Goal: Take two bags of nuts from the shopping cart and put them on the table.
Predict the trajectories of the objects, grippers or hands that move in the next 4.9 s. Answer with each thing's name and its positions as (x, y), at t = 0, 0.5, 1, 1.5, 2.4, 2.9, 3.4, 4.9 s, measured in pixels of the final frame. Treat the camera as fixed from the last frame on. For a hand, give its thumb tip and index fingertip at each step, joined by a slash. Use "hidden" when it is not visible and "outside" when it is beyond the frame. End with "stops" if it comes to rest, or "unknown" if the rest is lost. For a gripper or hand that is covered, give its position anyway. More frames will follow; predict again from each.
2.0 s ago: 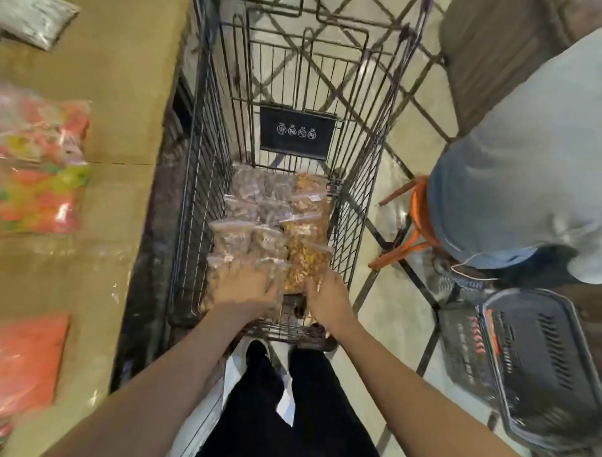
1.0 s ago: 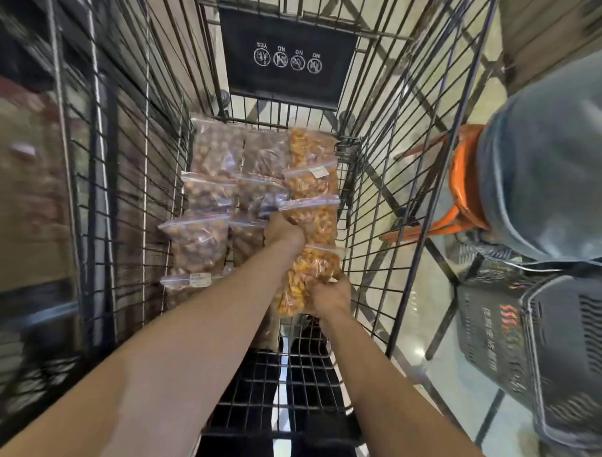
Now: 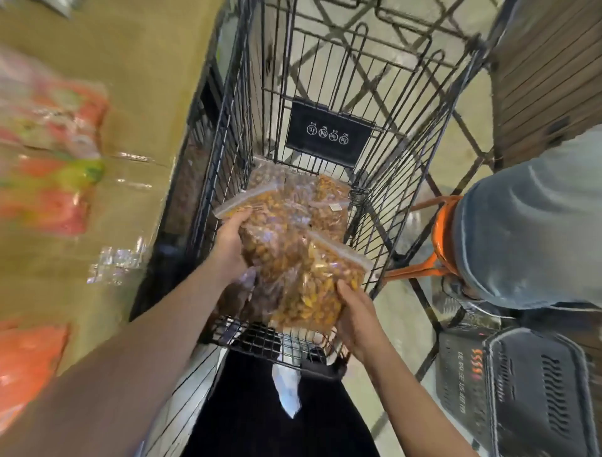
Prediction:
clear bag of almonds: (265, 231) (256, 370) outside hidden hidden hidden hidden hidden
clear bag of almonds: (320, 285) (355, 343) outside outside hidden hidden hidden hidden
left hand: (254, 211)/(269, 217) (231, 346)/(255, 326) outside outside unknown
right hand: (331, 284)/(323, 279) (356, 313)/(336, 313) outside outside unknown

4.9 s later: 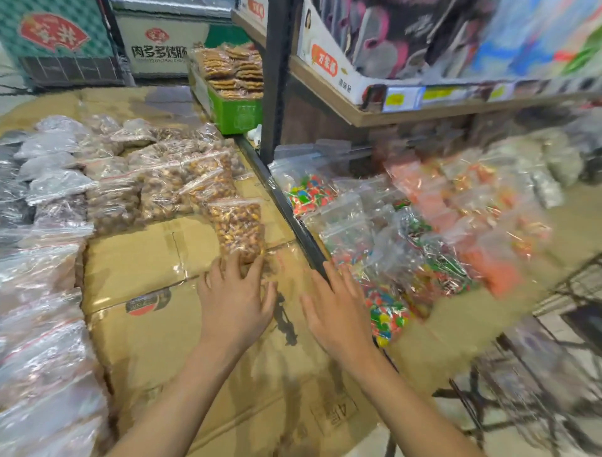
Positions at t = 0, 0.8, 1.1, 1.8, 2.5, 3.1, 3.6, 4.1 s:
clear bag of almonds: (571, 371) (571, 371) (571, 371) (571, 371) (571, 371) (576, 375) (580, 379) (571, 335)
clear bag of almonds with white label: (557, 387) (557, 387) (557, 387) (557, 387) (557, 387) (568, 393) (580, 399) outside
left hand: (271, 286)/(257, 264) outside/(587, 403) outside (587, 352)/(565, 342) (577, 357)/(569, 351) unknown
right hand: (305, 293)/(313, 271) outside outside outside (579, 378)/(601, 399) unknown

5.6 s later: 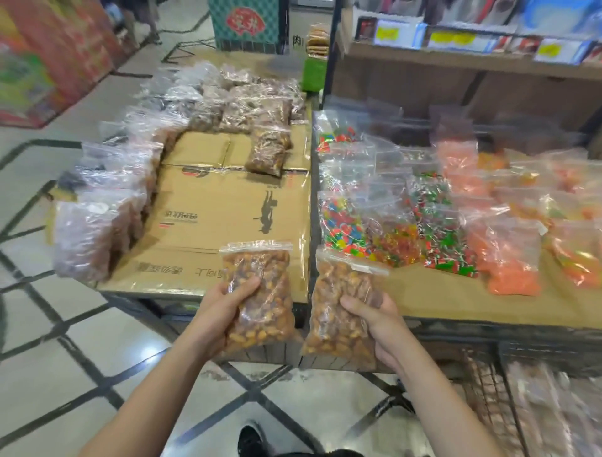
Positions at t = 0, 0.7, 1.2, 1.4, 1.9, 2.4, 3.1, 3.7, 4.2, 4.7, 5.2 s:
clear bag of almonds: (259, 297) (244, 188) (259, 161) stops
clear bag of almonds with white label: (344, 309) (301, 225) (284, 190) (271, 189) (254, 195) stops
clear bag of pecans with white label: hidden hidden hidden hidden hidden hidden (510, 381) (510, 381) (510, 381) (497, 382) (540, 391)
clear bag of pecans: (514, 429) (514, 429) (514, 429) (514, 429) (514, 429) (514, 429) (514, 429) (514, 429) (514, 429) (509, 422) (580, 455)
left hand: (262, 284)/(259, 285) (251, 181)/(245, 184) (267, 164)/(251, 161) (263, 164)/(246, 163) (225, 172)/(223, 164) (282, 206)/(281, 197) (497, 380)/(490, 355) (577, 396)/(568, 381) (514, 395)/(494, 388) (515, 403)/(493, 375) (550, 404)/(532, 381)
right hand: (338, 303)/(348, 288) (293, 223)/(305, 217) (278, 189)/(292, 186) (267, 185)/(281, 187) (250, 187)/(276, 194) (303, 214)/(319, 206) (531, 415)/(552, 418) outside (530, 429)/outside (508, 419)/(510, 430) (582, 453)/outside

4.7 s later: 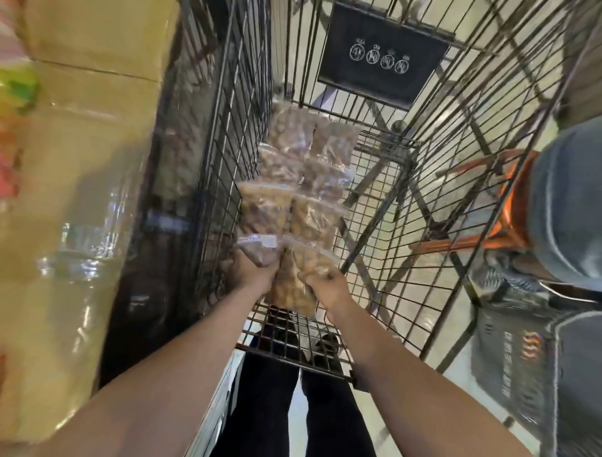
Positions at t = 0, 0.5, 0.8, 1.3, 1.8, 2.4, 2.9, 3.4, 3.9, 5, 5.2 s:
clear bag of pecans with white label: (256, 264) (268, 265) (272, 350) outside hidden hidden hidden hidden hidden hidden hidden
clear bag of pecans: (301, 276) (345, 281) (409, 338) outside outside hidden hidden hidden hidden hidden hidden
left hand: (282, 260)/(248, 258) (285, 271)/(255, 258) (283, 351)/(254, 304) outside unknown
right hand: (298, 278)/(309, 270) (344, 282)/(358, 263) (426, 346)/(401, 295) outside unknown

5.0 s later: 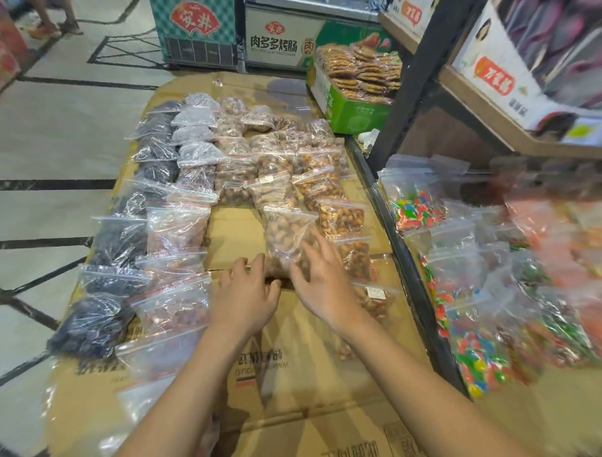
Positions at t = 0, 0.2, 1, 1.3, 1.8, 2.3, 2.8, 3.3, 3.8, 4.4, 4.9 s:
clear bag of pecans: hidden hidden (600, 433) (600, 433) (600, 433) (600, 433) (601, 440) outside outside outside outside
left hand: (277, 281)/(260, 257) (321, 306)/(301, 284) outside outside outside outside outside/(591, 427) outside outside outside outside
right hand: (291, 263)/(298, 240) (351, 304)/(359, 275) outside outside outside outside outside outside outside outside outside

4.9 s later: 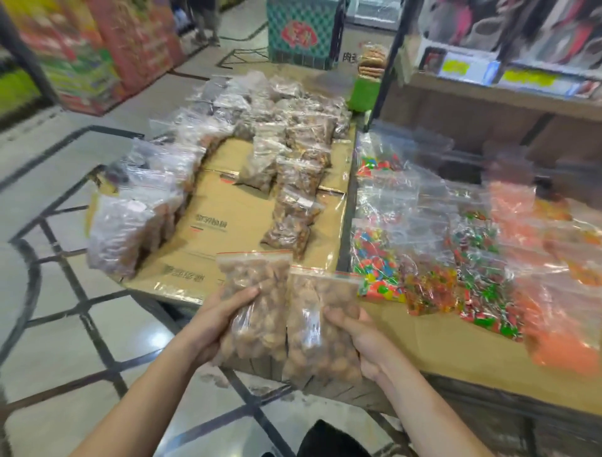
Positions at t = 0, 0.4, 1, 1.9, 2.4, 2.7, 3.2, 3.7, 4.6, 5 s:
clear bag of pecans: (255, 306) (240, 245) (247, 179) (248, 175) (248, 175) (248, 175) hidden hidden hidden hidden
clear bag of pecans: (322, 326) (308, 258) (283, 210) (234, 208) (235, 212) (235, 212) hidden hidden hidden hidden
left hand: (264, 295)/(264, 284) (246, 233)/(247, 237) (253, 172)/(252, 173) (210, 181)/(209, 179) (213, 226)/(219, 209) (277, 253)/(283, 242) outside/(448, 426) outside outside outside
right hand: (318, 312)/(324, 303) (305, 252)/(307, 246) (280, 197)/(289, 205) (234, 193)/(254, 201) (243, 211)/(264, 202) (298, 268)/(319, 263) outside outside outside outside

